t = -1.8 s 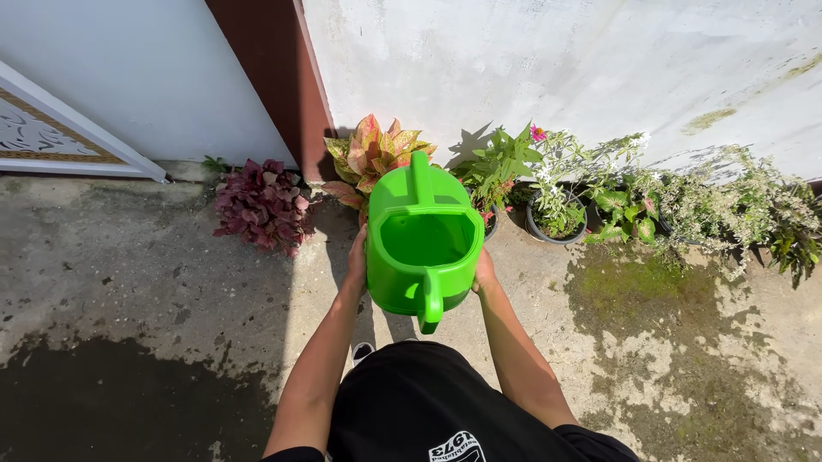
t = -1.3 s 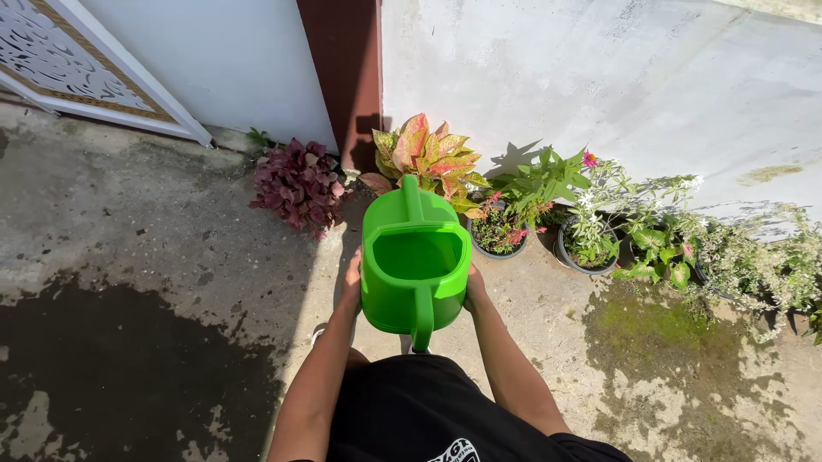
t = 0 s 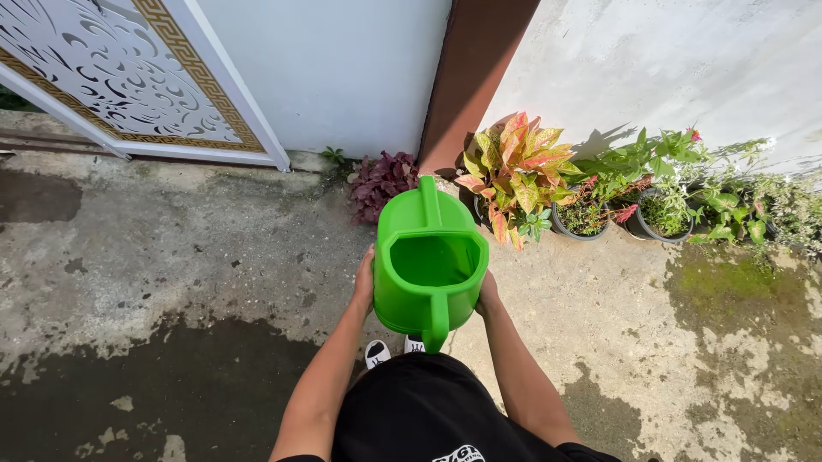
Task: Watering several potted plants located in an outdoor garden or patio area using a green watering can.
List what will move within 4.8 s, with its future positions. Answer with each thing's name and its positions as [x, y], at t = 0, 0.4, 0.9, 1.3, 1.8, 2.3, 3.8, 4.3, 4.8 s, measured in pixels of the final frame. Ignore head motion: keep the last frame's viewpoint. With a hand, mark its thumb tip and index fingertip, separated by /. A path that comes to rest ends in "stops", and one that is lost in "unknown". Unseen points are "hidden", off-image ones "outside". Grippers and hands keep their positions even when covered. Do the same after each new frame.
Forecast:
green watering can: [430, 263] [421, 258] [421, 254] [411, 248] [396, 254] [384, 261] [436, 259] [434, 260] [422, 262]
left hand: [370, 247]/[380, 238] [362, 245]/[371, 236] [363, 236]/[370, 229] [352, 230]/[363, 223] [335, 242]/[345, 233] [323, 250]/[332, 241] [382, 233]/[390, 226] [379, 236]/[386, 230] [364, 244]/[372, 237]
right hand: [471, 257]/[458, 255] [464, 251]/[451, 249] [464, 250]/[452, 248] [456, 244]/[445, 240] [437, 247]/[426, 246] [428, 253]/[418, 251] [476, 262]/[467, 258] [474, 263]/[464, 258] [463, 259]/[452, 258]

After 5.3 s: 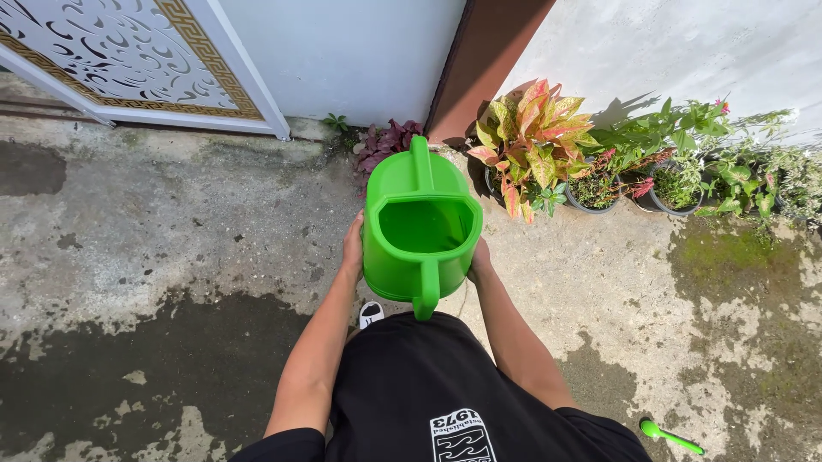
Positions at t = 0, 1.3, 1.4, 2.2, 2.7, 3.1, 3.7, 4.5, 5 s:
green watering can: [421, 227] [375, 229] [378, 232] [415, 220] [444, 222] [461, 223] [453, 225] [417, 220] [412, 219]
left hand: [359, 214]/[365, 206] [308, 232]/[316, 219] [312, 235]/[320, 222] [351, 208]/[360, 198] [386, 198]/[394, 189] [404, 195]/[411, 189] [397, 199]/[405, 193] [355, 208]/[361, 200] [347, 208]/[353, 199]
right hand: [463, 225]/[452, 224] [416, 214]/[408, 213] [417, 218]/[408, 216] [459, 213]/[448, 211] [488, 224]/[476, 219] [504, 230]/[492, 224] [495, 230]/[485, 224] [458, 214]/[450, 211] [452, 213]/[443, 211]

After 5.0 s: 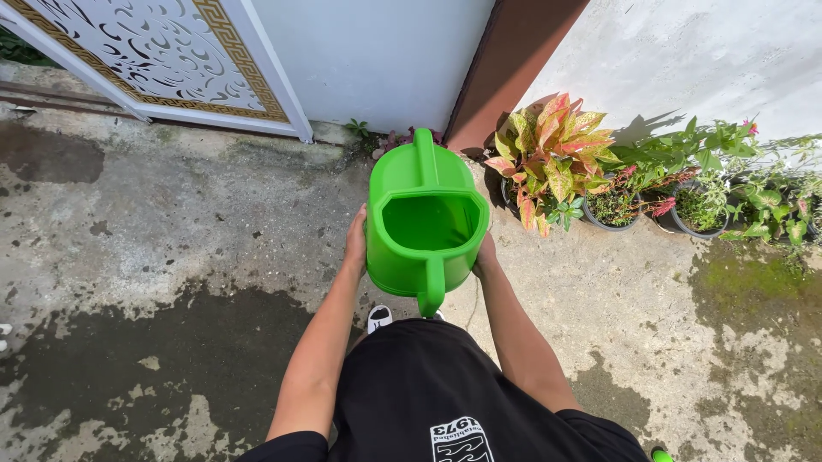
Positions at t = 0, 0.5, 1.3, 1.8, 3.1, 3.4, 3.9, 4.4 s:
green watering can: [425, 223] [446, 227] [466, 227] [456, 222] [241, 374] outside outside outside
left hand: [362, 208]/[369, 200] [386, 206]/[392, 200] [409, 204]/[418, 198] [396, 204]/[402, 196] [200, 450]/[196, 431] outside outside outside
right hand: [465, 220]/[457, 217] [489, 228]/[479, 224] [509, 228]/[497, 223] [502, 221]/[490, 217] [247, 329]/[241, 336] [201, 412]/[208, 419] [179, 459]/outside outside

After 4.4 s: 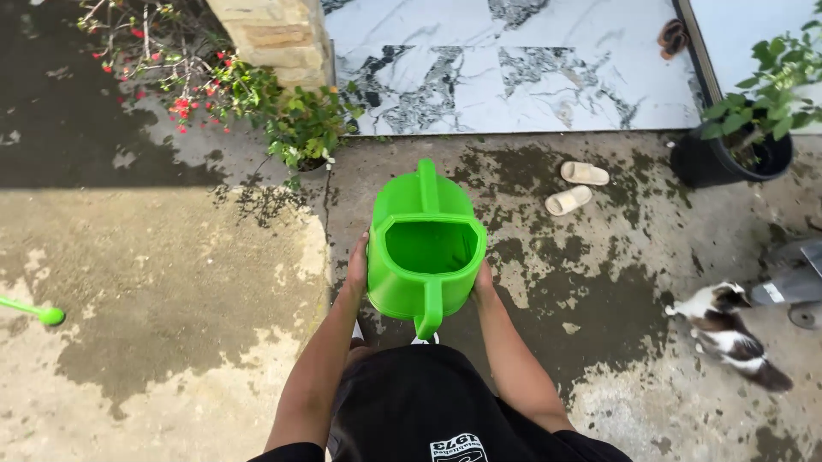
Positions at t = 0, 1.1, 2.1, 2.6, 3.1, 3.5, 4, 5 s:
green watering can: [424, 249] [326, 200] [327, 139] [321, 141] [322, 135] [324, 131] [321, 131] [318, 139]
left hand: [366, 231]/[376, 220] [258, 198]/[269, 191] [264, 132]/[276, 125] [258, 135]/[275, 129] [258, 130]/[270, 126] [260, 125]/[272, 120] [259, 125]/[277, 120] [253, 134]/[270, 129]
right hand: [472, 243]/[457, 241] [369, 181]/[358, 188] [369, 119]/[358, 127] [364, 121]/[354, 130] [361, 114]/[350, 124] [363, 114]/[354, 120] [360, 113]/[350, 122] [358, 119]/[348, 129]

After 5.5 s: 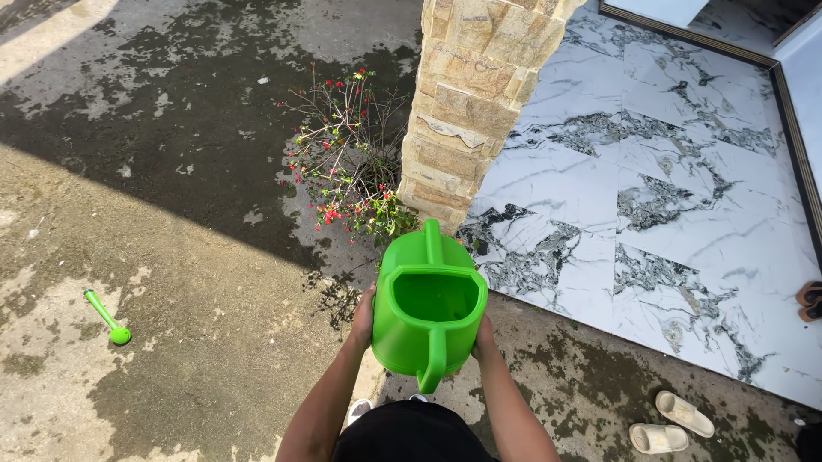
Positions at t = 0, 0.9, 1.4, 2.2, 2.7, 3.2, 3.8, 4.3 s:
green watering can: [428, 305] [426, 304] [421, 313] [409, 314] [378, 316] [379, 321] [417, 327] [442, 329]
left hand: [372, 285]/[383, 278] [370, 284]/[381, 278] [367, 293]/[380, 286] [353, 293]/[364, 286] [315, 311]/[328, 298] [318, 314]/[330, 300] [363, 308]/[380, 302] [389, 303]/[397, 299]
right hand: [472, 301]/[459, 299] [470, 297]/[455, 296] [471, 309]/[455, 308] [450, 307]/[439, 304] [414, 305]/[404, 304] [417, 306]/[405, 304] [458, 321]/[448, 315] [486, 329]/[473, 324]

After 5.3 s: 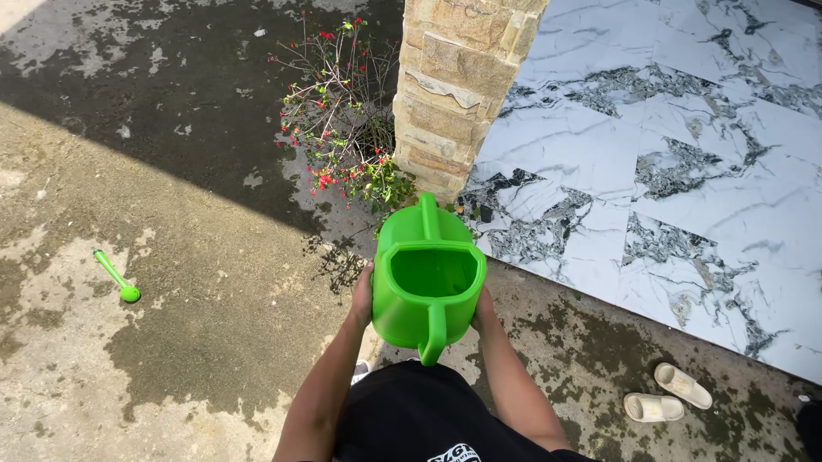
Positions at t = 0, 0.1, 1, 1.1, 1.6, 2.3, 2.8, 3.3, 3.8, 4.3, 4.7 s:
green watering can: [428, 278] [425, 276] [446, 284] [450, 285] [437, 282] [435, 275] [431, 269] [419, 282] [407, 285] [405, 279] [386, 261]
left hand: [370, 263]/[377, 257] [366, 260]/[373, 253] [393, 264]/[402, 257] [395, 262]/[401, 257] [381, 264]/[391, 258] [378, 257]/[387, 248] [373, 252]/[384, 243] [361, 272]/[367, 263] [347, 278]/[355, 269] [346, 269]/[356, 259] [325, 252]/[334, 243]
right hand: [467, 272]/[455, 269] [465, 269]/[453, 267] [488, 282]/[474, 277] [495, 284]/[481, 280] [480, 278]/[466, 279] [477, 272]/[464, 269] [474, 264]/[459, 261] [456, 276]/[446, 273] [449, 272]/[435, 273] [446, 271]/[435, 269] [431, 251]/[417, 251]

